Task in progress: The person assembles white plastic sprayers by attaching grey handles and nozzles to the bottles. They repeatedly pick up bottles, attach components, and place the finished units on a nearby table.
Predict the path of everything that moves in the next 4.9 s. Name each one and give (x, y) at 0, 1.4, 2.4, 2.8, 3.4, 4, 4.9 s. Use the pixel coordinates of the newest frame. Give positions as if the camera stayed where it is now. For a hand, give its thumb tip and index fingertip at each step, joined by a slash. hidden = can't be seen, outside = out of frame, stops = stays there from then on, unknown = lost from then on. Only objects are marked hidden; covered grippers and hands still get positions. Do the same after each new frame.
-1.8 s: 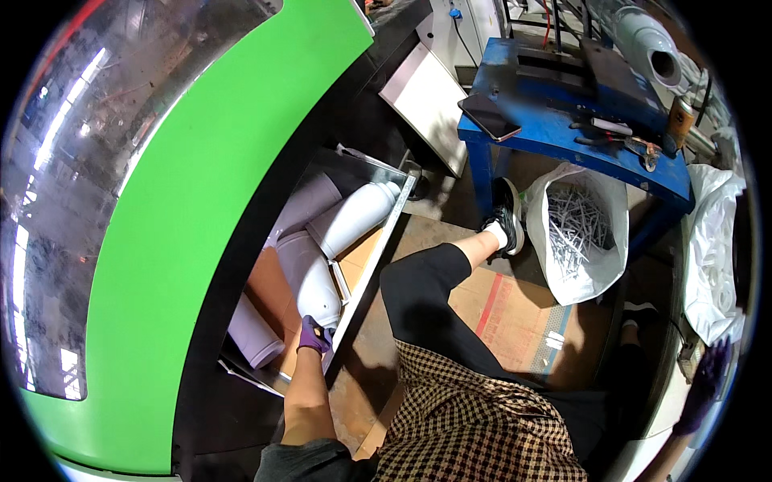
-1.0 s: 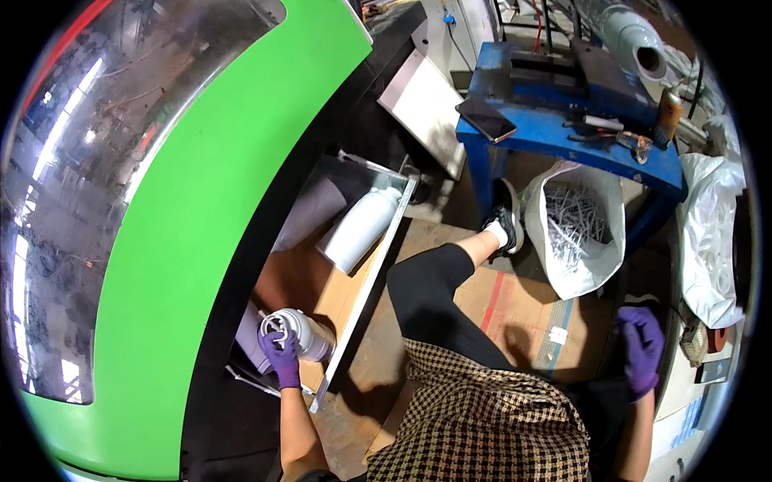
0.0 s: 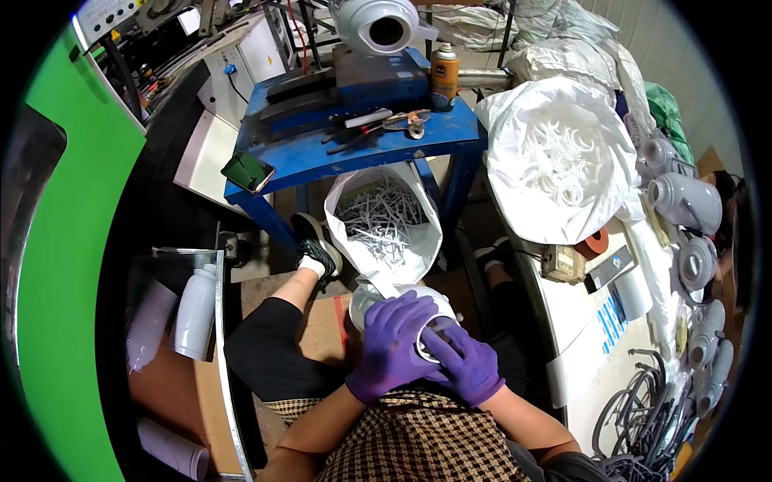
white plastic jug body: (398, 316) (424, 291) (425, 303) (510, 290) (580, 306) (563, 304) (322, 232)
small blue and white sticker: hidden hidden hidden hidden (609, 296) (592, 263) hidden
left hand: (441, 348)/(432, 308) (412, 325)/(384, 285) (435, 345)/(426, 318) (427, 412)/(456, 397) (474, 375)/(491, 408) (471, 371)/(482, 397) (263, 371)/(235, 323)
right hand: (425, 369)/(424, 335) (559, 205)/(563, 201) (424, 367)/(409, 348) (601, 346)/(610, 336) (615, 306)/(616, 300) (600, 258)/(602, 261) (411, 93)/(413, 47)

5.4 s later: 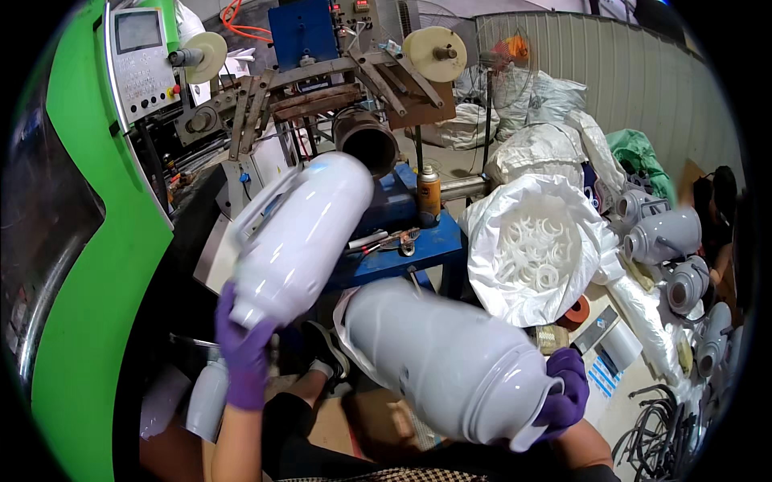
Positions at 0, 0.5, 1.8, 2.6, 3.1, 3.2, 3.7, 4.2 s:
white plastic jug body: (302, 239) (361, 135) (313, 178) stops
white plastic jug body: (449, 361) (395, 429) (406, 405) (392, 412) (392, 411) (394, 409) (414, 405) (406, 414)
grey curved handle: hidden hidden hidden (376, 240) (383, 239) (375, 237) (395, 263) (409, 250)
left hand: (272, 324)/(239, 281) (379, 191)/(391, 180) (380, 315)/(389, 314) (353, 326)/(376, 324) (350, 315)/(363, 287) (347, 323)/(334, 284) (367, 330)/(382, 310) (357, 325)/(358, 340)
right hand: (498, 429)/(533, 405) (421, 426)/(435, 407) (670, 369)/(671, 368) (414, 313)/(407, 317) (423, 304)/(416, 311) (417, 306)/(406, 309) (444, 311)/(435, 309) (460, 289)/(438, 313)

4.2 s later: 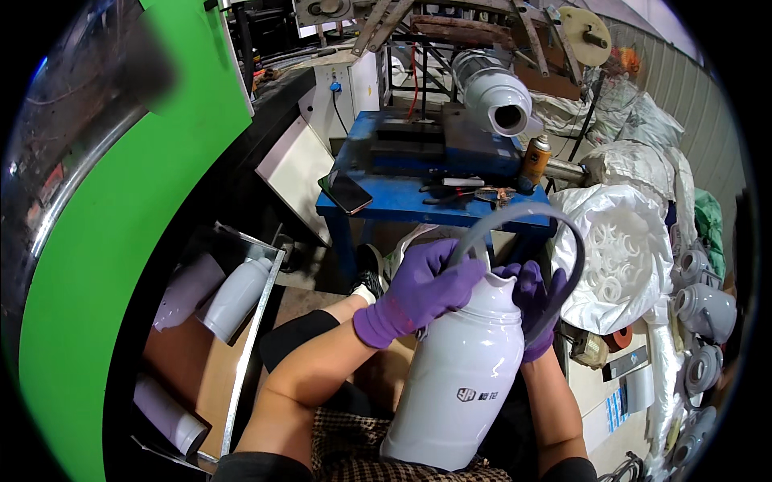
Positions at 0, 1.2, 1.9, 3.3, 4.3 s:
white plastic jug body: (458, 374) (457, 367) (456, 368) (480, 373) (390, 391)
grey curved handle: (537, 208) (484, 188) (505, 190) (542, 212) (478, 258)
left hand: (470, 266)/(463, 282) (417, 220)/(472, 255) (445, 225)/(462, 269) (489, 280)/(501, 272) (402, 356)/(413, 342)
right hand: (558, 268)/(533, 283) (550, 268)/(524, 252) (531, 256)/(522, 270) (540, 302)/(549, 266) (475, 337)/(477, 316)

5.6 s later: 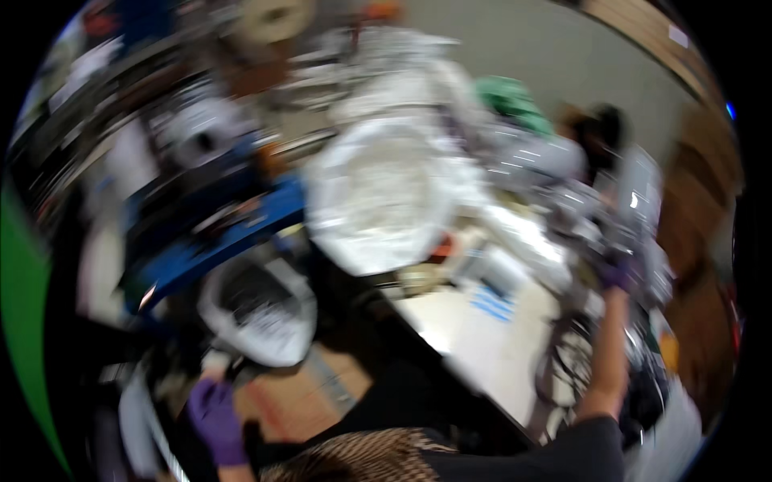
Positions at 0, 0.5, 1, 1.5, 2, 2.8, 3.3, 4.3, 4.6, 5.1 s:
white plastic jug body: (636, 202) hidden hidden hidden hidden hidden (613, 216) stops
white plastic jug body: hidden outside outside (220, 402) (288, 360) (261, 348) (248, 308) (259, 380) (241, 377) (282, 386)
white plastic sprue: hidden hidden hidden (350, 301) (322, 369) (346, 376) hidden hidden hidden hidden
left hand: (211, 391)/(204, 379) outside outside (243, 474)/(224, 453) (340, 394)/(300, 352) (335, 392)/(319, 363) (277, 325)/(242, 298) (320, 400)/(290, 369) (326, 398)/(306, 366) (338, 402)/(317, 378)
right hand: (612, 249)/(610, 242) (398, 307)/(383, 298) (348, 361)/(337, 360) (349, 309)/(336, 282) (319, 390)/(329, 336) (339, 410)/(329, 392) (346, 319)/(337, 298) (334, 396)/(325, 391) (324, 394)/(315, 392) (335, 416)/(312, 409)

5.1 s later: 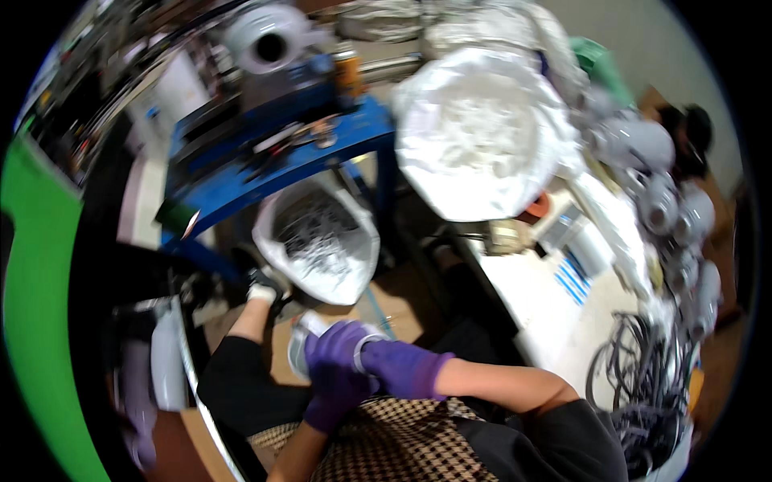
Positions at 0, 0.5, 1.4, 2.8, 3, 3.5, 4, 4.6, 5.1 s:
white plastic jug body: (268, 39) (268, 39) (268, 39) (323, 160) (378, 313) (339, 372) (310, 349) (340, 337) (361, 335)
white plastic jug body: (328, 347) (438, 260) (504, 283) (147, 216) (225, 73) (273, 22) stops
small blue and white sticker: hidden hidden (575, 254) hidden (284, 24) hidden hidden hidden hidden
left hand: (387, 363)/(367, 334) (393, 366)/(432, 380) (449, 366)/(476, 386) (164, 339)/(131, 320) (240, 189)/(209, 146) (317, 104)/(343, 59) (278, 319)/(272, 315) (277, 232)/(300, 233) (309, 225)/(331, 221)
right hand: (380, 377)/(356, 366) (561, 285)/(566, 276) (577, 263)/(575, 261) (408, 282)/(432, 263) (448, 342)/(473, 313) (380, 367)/(378, 343) (457, 203)/(470, 168) (613, 334)/(622, 326) (591, 261)/(586, 224)

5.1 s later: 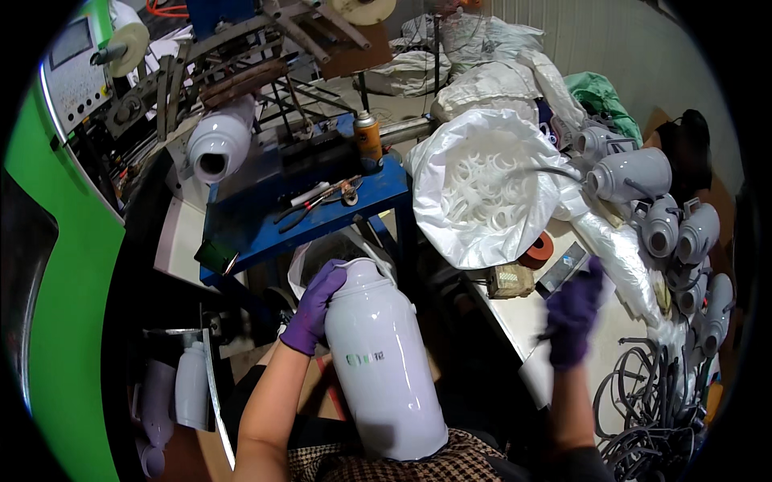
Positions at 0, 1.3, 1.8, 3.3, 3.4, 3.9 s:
white plastic jug body: (380, 361) (373, 360) (364, 365) (617, 189) (730, 254) hidden
grey curved handle: (577, 187) (320, 241) (341, 213) (723, 213) hidden hidden
left hand: (342, 270)/(360, 267) (323, 272)/(309, 239) (303, 285)/(305, 258) (297, 363)/(282, 344) (307, 343)/(306, 330) (208, 379)/(209, 369)
right hand: (584, 296)/(579, 264) (386, 296)/(377, 258) (415, 250)/(360, 261) (664, 285)/(656, 262) (710, 316)/(712, 306) unknown

